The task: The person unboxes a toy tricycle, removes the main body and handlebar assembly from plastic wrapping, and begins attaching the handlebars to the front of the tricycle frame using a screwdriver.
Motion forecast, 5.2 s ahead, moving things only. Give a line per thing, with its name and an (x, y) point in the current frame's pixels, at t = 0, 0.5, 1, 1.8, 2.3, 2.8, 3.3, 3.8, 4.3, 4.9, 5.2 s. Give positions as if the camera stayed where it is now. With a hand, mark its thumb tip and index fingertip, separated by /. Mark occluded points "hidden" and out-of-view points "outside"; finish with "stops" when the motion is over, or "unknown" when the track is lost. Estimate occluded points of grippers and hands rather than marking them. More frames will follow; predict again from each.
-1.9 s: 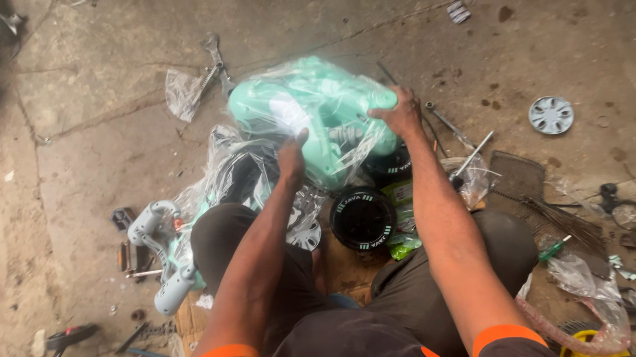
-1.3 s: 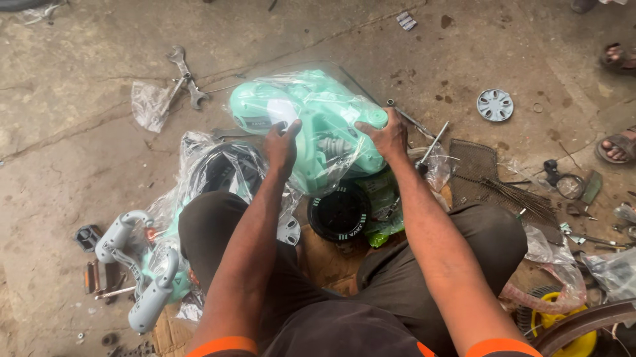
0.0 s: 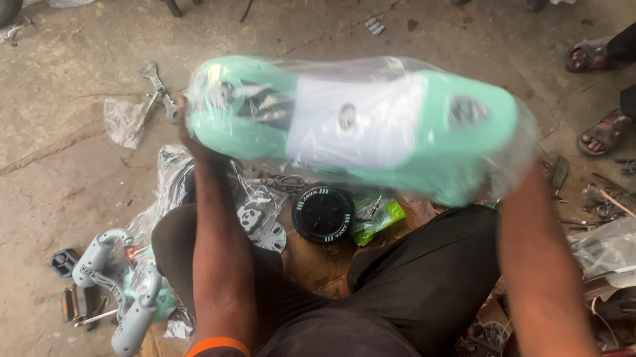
mint green tricycle body in plastic wrap: (358, 124) (330, 142) (318, 126) (335, 111) (355, 105) (365, 104) (367, 97) stops
left hand: (179, 98)/(216, 74) (202, 106)/(207, 109) (205, 118)/(213, 127) (260, 120)/(262, 128) (306, 105)/(311, 117) (341, 74)/(351, 94) (347, 127)/(341, 119) (365, 125)/(352, 108) (371, 136)/(364, 124) (381, 164)/(376, 155) (381, 175)/(378, 138)
right hand: (466, 106)/(463, 111) (412, 110)/(404, 119) (421, 57)/(399, 68) (385, 87)/(383, 90) (442, 70)/(391, 71) (361, 111)/(368, 88) (392, 84)/(393, 89) (406, 86)/(411, 86) (404, 90)/(408, 91) (370, 137)/(385, 131) (374, 134)/(380, 126)

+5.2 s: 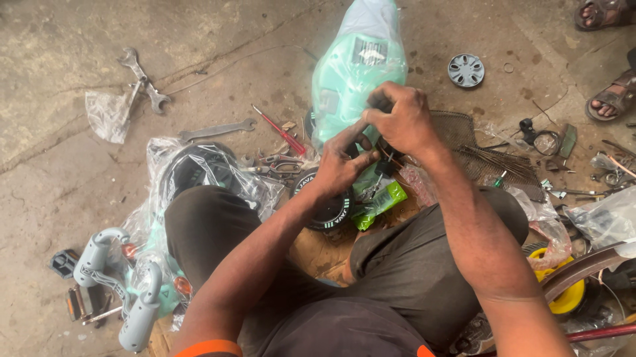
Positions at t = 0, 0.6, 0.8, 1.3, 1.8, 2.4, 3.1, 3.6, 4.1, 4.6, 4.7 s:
mint green tricycle body in plastic wrap: (358, 74) (352, 70) (352, 68) (355, 65) (352, 62) (355, 65) (354, 64) (352, 65) (352, 65) (353, 60) (353, 60)
left hand: (376, 157)/(371, 117) (357, 138)/(351, 128) (355, 135)/(348, 132) (357, 137)/(355, 132) (360, 139)/(354, 136) (352, 132)/(349, 127) (357, 141)/(346, 109) (347, 124)/(346, 112) (344, 111)/(338, 84) (336, 105)/(349, 59) (333, 103)/(345, 56)
right hand: (367, 113)/(372, 104) (361, 106)/(361, 101) (359, 107)/(358, 99) (360, 114)/(370, 82) (364, 99)/(354, 75) (365, 81)/(359, 71) (371, 64)/(371, 55) (366, 65)/(370, 58) (372, 67)/(373, 59) (364, 92)/(366, 57) (357, 101)/(365, 57)

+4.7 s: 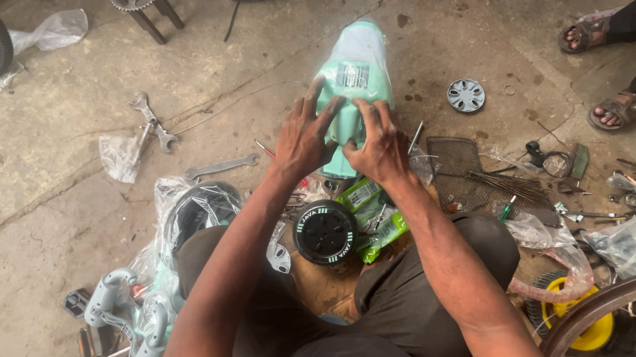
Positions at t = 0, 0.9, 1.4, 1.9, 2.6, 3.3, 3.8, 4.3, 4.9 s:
mint green tricycle body in plastic wrap: (351, 95) (354, 108) (360, 122) (351, 128) (335, 115) stops
mint green handlebar and front wheel assembly in plastic bag: (173, 243) (173, 243) (173, 243) (173, 243) (202, 252) (204, 254) (184, 272) (187, 272) (195, 264)
gray twin toy exhaust pipes: (125, 319) (125, 319) (125, 319) (125, 319) (125, 319) (125, 319) (125, 319) (125, 319) (118, 351)
left hand: (332, 141)/(340, 98) (342, 146)/(346, 99) (343, 147)/(340, 98) (312, 149)/(298, 97) (137, 152)/(112, 151) (136, 150)/(110, 144) (149, 295)/(157, 295) (194, 315)/(187, 319) (159, 319)/(144, 329)
right hand: (355, 138)/(359, 98) (363, 141)/(367, 104) (390, 139)/(401, 108) (354, 147)/(351, 136) (254, 252)/(265, 215) (243, 254)/(244, 222) (214, 214)/(220, 202) (210, 242)/(207, 230) (246, 246)/(235, 232)

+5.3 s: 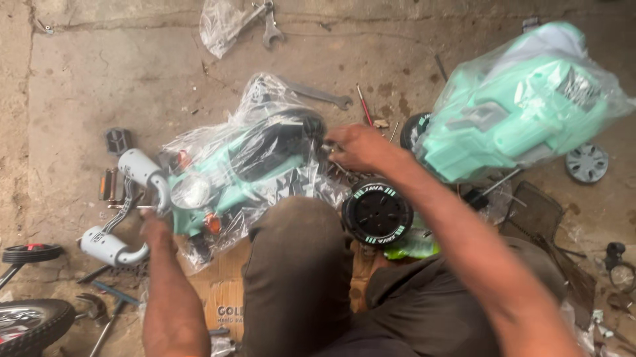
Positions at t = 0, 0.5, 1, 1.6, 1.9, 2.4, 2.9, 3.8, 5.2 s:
mint green handlebar and front wheel assembly in plastic bag: (238, 171) (245, 166) (235, 146) (284, 89) (286, 72) (258, 116) (296, 132) (319, 120) (321, 128)
gray twin toy exhaust pipes: (127, 208) (122, 210) (114, 224) (125, 210) stops
left hand: (142, 203)/(162, 210) (145, 204)/(157, 198) (146, 168)/(147, 158) (227, 30)/(231, 40) (225, 4)/(212, 12) (176, 58)/(122, 34) (285, 89)/(226, 36) (311, 57)/(271, 50) (311, 79)/(266, 43)
right hand: (332, 161)/(329, 144) (353, 151)/(351, 129) (332, 144)/(326, 116) (297, 108)/(306, 71) (324, 63)/(345, 41) (345, 55)/(358, 38) (387, 45)/(389, 27) (376, 97)/(386, 83) (423, 61)/(452, 28)

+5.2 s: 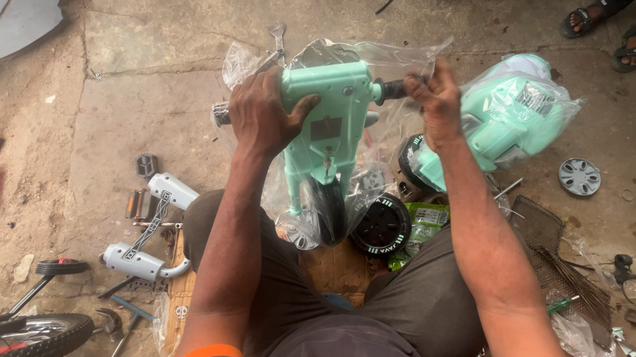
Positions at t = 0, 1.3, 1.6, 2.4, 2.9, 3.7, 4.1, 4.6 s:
mint green handlebar and front wheel assembly in plastic bag: (326, 139) (296, 100) (293, 102) (298, 119) (277, 139) (278, 134) (293, 136) (309, 111)
left hand: (318, 100)/(282, 74) (280, 85)/(235, 57) (276, 86)/(230, 58) (244, 74)/(235, 61) (212, 63)/(227, 54) (224, 67)/(242, 58) (228, 55)/(238, 72) (284, 96)/(246, 67)
right hand: (408, 84)/(430, 59) (321, 155)/(325, 155) (347, 134)/(352, 127) (335, 130)/(342, 107) (371, 130)/(368, 117) (334, 178)/(334, 173) (356, 145)/(333, 122) (394, 87)/(414, 59)

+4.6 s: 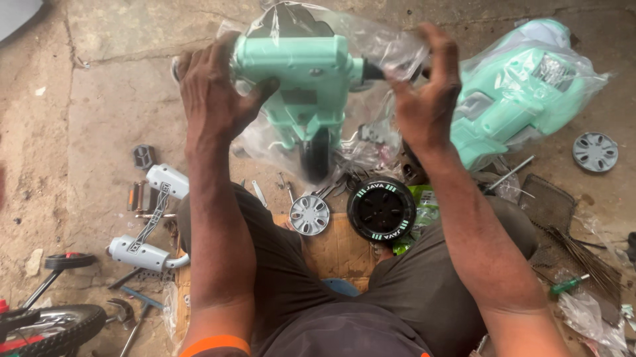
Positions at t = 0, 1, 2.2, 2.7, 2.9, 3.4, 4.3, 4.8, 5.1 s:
mint green handlebar and front wheel assembly in plastic bag: (303, 94) (301, 85) (258, 99) (266, 94) (264, 94) (257, 97) (256, 93) (257, 95) (264, 96)
left hand: (276, 79)/(233, 48) (283, 49)/(263, 34) (289, 54)/(272, 47) (291, 40)/(275, 38) (293, 42)/(273, 45) (294, 45)/(274, 53) stops
right hand: (395, 64)/(418, 31) (315, 157)/(327, 147) (345, 139)/(347, 130) (355, 124)/(361, 115) (358, 108)/(361, 107) (362, 105)/(365, 85) (337, 135)/(332, 122) (327, 144)/(339, 122) (308, 158)/(317, 141)

